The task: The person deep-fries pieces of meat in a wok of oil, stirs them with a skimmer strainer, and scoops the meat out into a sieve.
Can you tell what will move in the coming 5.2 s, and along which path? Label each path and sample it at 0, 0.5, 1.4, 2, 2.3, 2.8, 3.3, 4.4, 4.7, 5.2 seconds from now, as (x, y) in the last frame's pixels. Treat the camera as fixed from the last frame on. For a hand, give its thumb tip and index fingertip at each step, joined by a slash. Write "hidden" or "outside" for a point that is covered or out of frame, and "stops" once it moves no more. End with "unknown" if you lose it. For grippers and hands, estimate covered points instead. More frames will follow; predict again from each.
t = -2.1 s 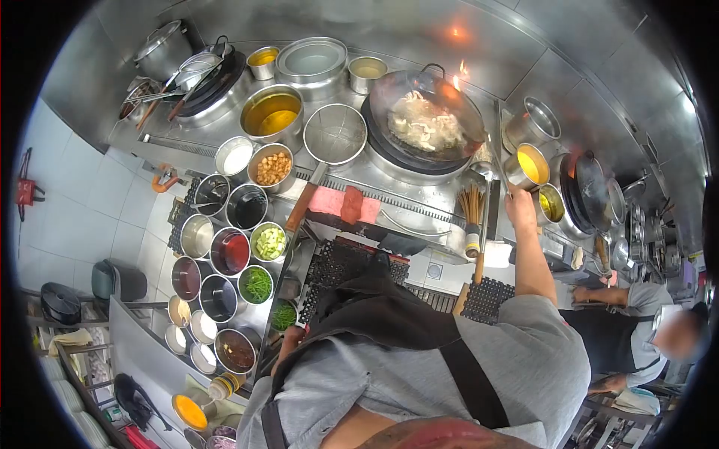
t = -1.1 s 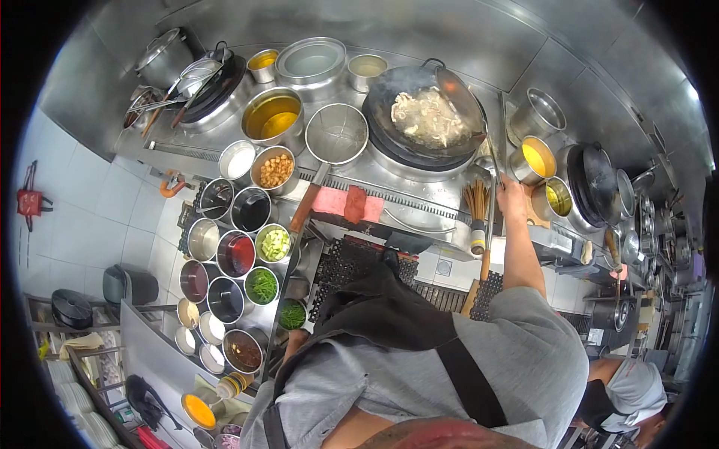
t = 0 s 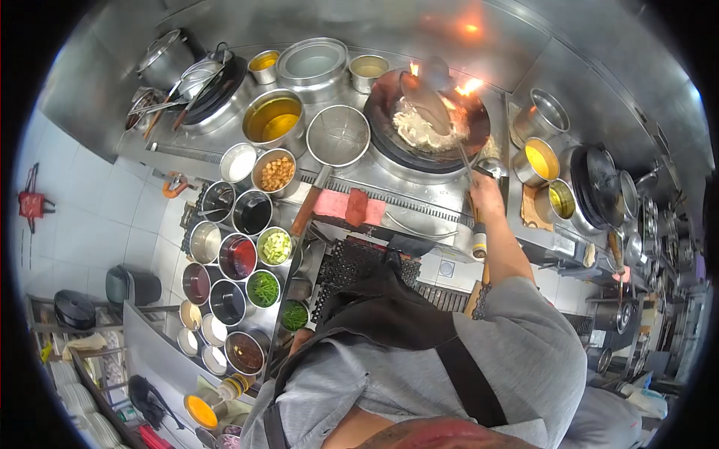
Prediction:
wire mesh skimmer with metal handle: (427, 104) (421, 109) (423, 90) (456, 90) (442, 99) (437, 121) stops
left hand: (315, 334)/(311, 337) (313, 314)/(313, 317) (316, 311)/(314, 309) (319, 305)/(314, 303) (339, 275)/(337, 276) (330, 275)/(328, 272) (369, 263)/(366, 261) (442, 272)/(446, 258) (449, 278)/(457, 260) (450, 278)/(453, 268)
right hand: (476, 183)/(473, 169) (478, 192)/(475, 178) (473, 175)/(471, 161) (488, 165)/(489, 154) (474, 165)/(478, 151) (486, 244)/(490, 238) (451, 399)/(451, 398) outside (585, 423)/(601, 430) (486, 417)/(491, 418)

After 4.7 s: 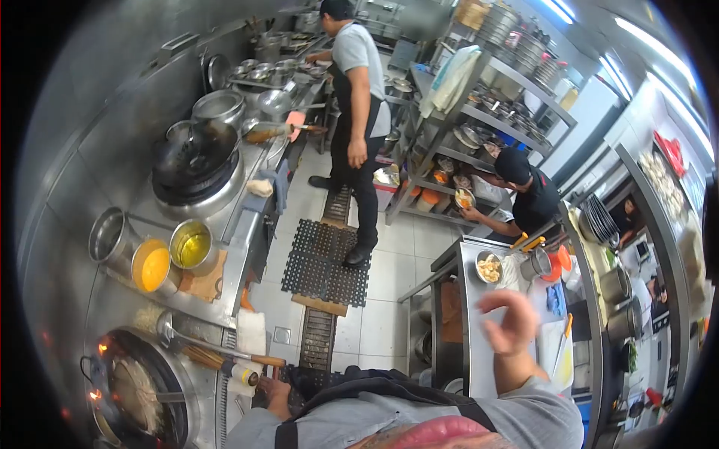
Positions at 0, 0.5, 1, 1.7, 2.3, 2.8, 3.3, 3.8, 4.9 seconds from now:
left hand: (286, 383)/(266, 372) (286, 374)/(276, 368) (327, 388)/(323, 384) (318, 417)/(313, 414) (303, 414)/(297, 412) outside outside outside outside
right hand: (479, 330)/(505, 298) (440, 350)/(442, 339) (434, 363)/(433, 355) (427, 362)/(426, 355) (428, 380)/(427, 374) (388, 391)/(384, 384) (385, 391)/(382, 384) (390, 393)/(387, 386) (397, 397)/(394, 389)

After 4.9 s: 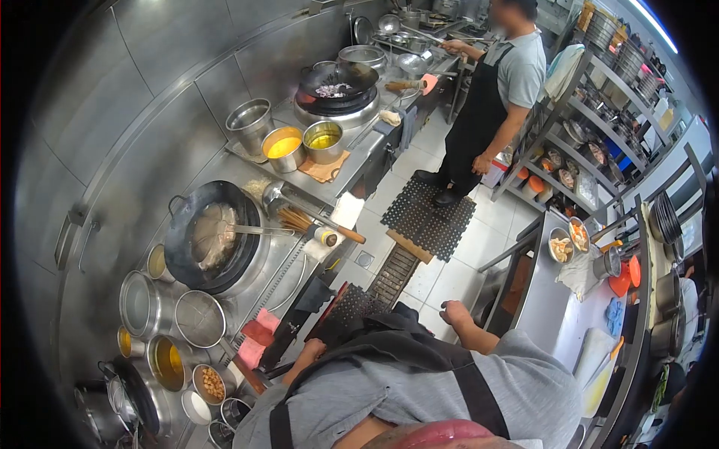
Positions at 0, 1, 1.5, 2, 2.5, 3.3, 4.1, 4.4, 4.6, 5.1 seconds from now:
left hand: (325, 347)/(324, 348) (322, 351)/(320, 351) (329, 349)/(326, 349) (334, 357)/(331, 357) (328, 352)/(327, 353) (329, 353)/(326, 354) (327, 349)/(325, 349) (327, 352)/(327, 352) (325, 345)/(325, 343) (335, 316)/(334, 314)
right hand: (443, 313)/(443, 307) (435, 309)/(435, 304) (438, 307)/(438, 301) (437, 300)/(436, 294) (435, 307)/(435, 302) (430, 303)/(430, 297) (436, 301)/(436, 294) (427, 297)/(427, 291) (429, 297)/(429, 290) (442, 316)/(442, 313)

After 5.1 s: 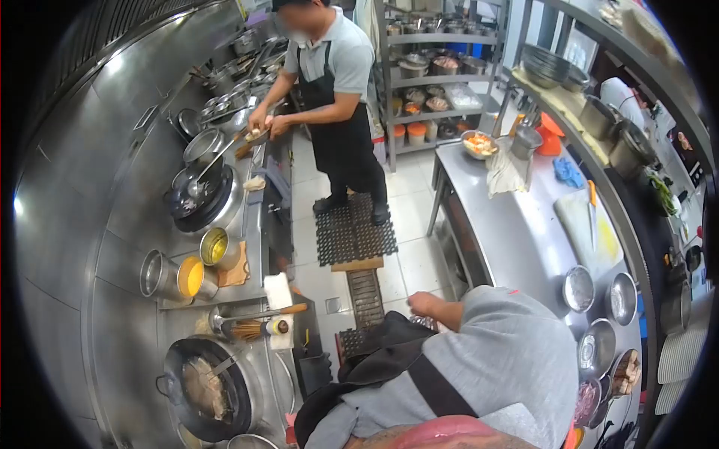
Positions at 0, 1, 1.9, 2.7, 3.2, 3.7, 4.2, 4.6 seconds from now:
wire mesh skimmer with metal handle: (202, 382) (202, 382) (179, 404) (178, 327) (184, 361) (166, 377) (203, 407) (169, 352)
long steel ladle with wooden grip: (253, 317) (250, 318) (247, 313) (233, 315) stops
left hand: (341, 376)/(339, 374) (225, 352)/(231, 353) (220, 385)/(216, 381) (259, 311)/(250, 312) (309, 367)/(308, 368) (402, 387)/(405, 389) (387, 398)/(387, 399) (276, 360)/(281, 360)
right hand: (416, 311)/(415, 308) (285, 315)/(269, 306) (284, 299)/(275, 295) (243, 313)/(250, 319) (205, 293)/(195, 300) (185, 328)/(183, 331) (209, 334)/(201, 343) (229, 322)/(224, 323)

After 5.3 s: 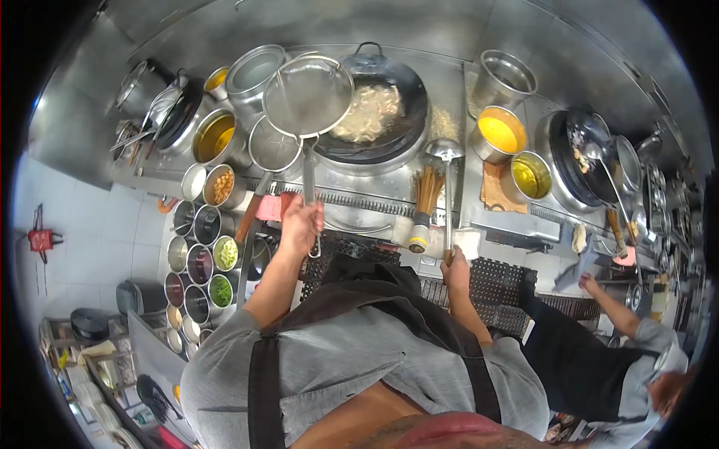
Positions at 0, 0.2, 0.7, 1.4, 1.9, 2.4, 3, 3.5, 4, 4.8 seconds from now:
wire mesh skimmer with metal handle: (308, 98) (281, 86) (305, 103) (303, 100) (248, 135) (327, 109) (352, 105) (354, 109) (362, 110) (336, 117)
long steel ladle with wooden grip: (448, 196) (456, 191) (318, 59) (243, 76) (330, 63) (415, 121) (435, 214) (436, 213) (436, 214) (433, 224)
left hand: (315, 203)/(316, 195) (286, 191)/(287, 188) (281, 186)/(285, 182) (279, 190)/(283, 188) (250, 226)/(254, 219) (313, 198)/(317, 192) (350, 186)/(352, 184) (351, 191)/(353, 188) (358, 193)/(361, 191) (395, 219)/(403, 225)
right hand: (446, 260)/(457, 246) (454, 252)/(464, 243) (309, 118)/(319, 105) (240, 96)/(242, 95) (327, 94)/(329, 91) (420, 189)/(427, 164) (443, 281)/(444, 259) (446, 284)/(454, 262) (448, 286)/(458, 272) (432, 310)/(431, 305)

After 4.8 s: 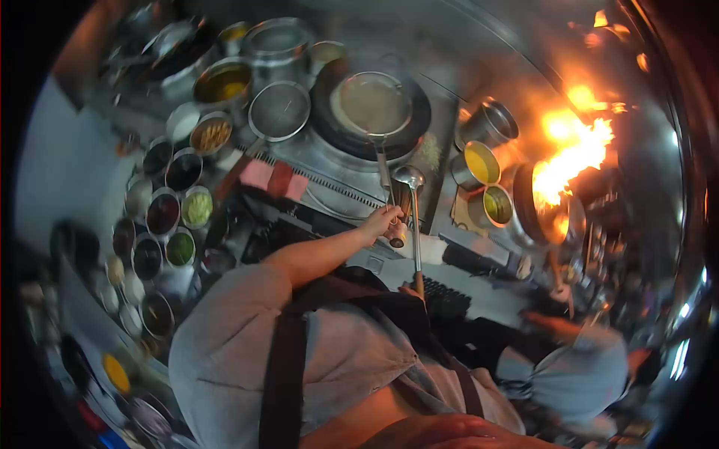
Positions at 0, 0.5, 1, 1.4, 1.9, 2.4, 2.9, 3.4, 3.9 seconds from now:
wire mesh skimmer with metal handle: (373, 106) (362, 104) (365, 99) (374, 93) (389, 98) (396, 104) (394, 101) (381, 100) (350, 115)
long steel ladle with wooden grip: (416, 224) (413, 232) (391, 200) (418, 195) stops
left hand: (398, 208)/(400, 216) (393, 213)/(396, 229) (381, 209)/(385, 228) (383, 203)/(388, 222) (391, 217)/(392, 236) (390, 221)/(392, 240) (386, 220)/(387, 239) (384, 224)/(370, 240) (221, 308)/(220, 312)
right hand: (411, 298)/(409, 293) (448, 273)/(449, 270) (397, 220)/(399, 225) (361, 270)/(365, 272) (362, 255)/(365, 248) (367, 247)/(362, 248) (366, 266)/(370, 272) (373, 208)/(372, 211) (372, 177)/(376, 187)

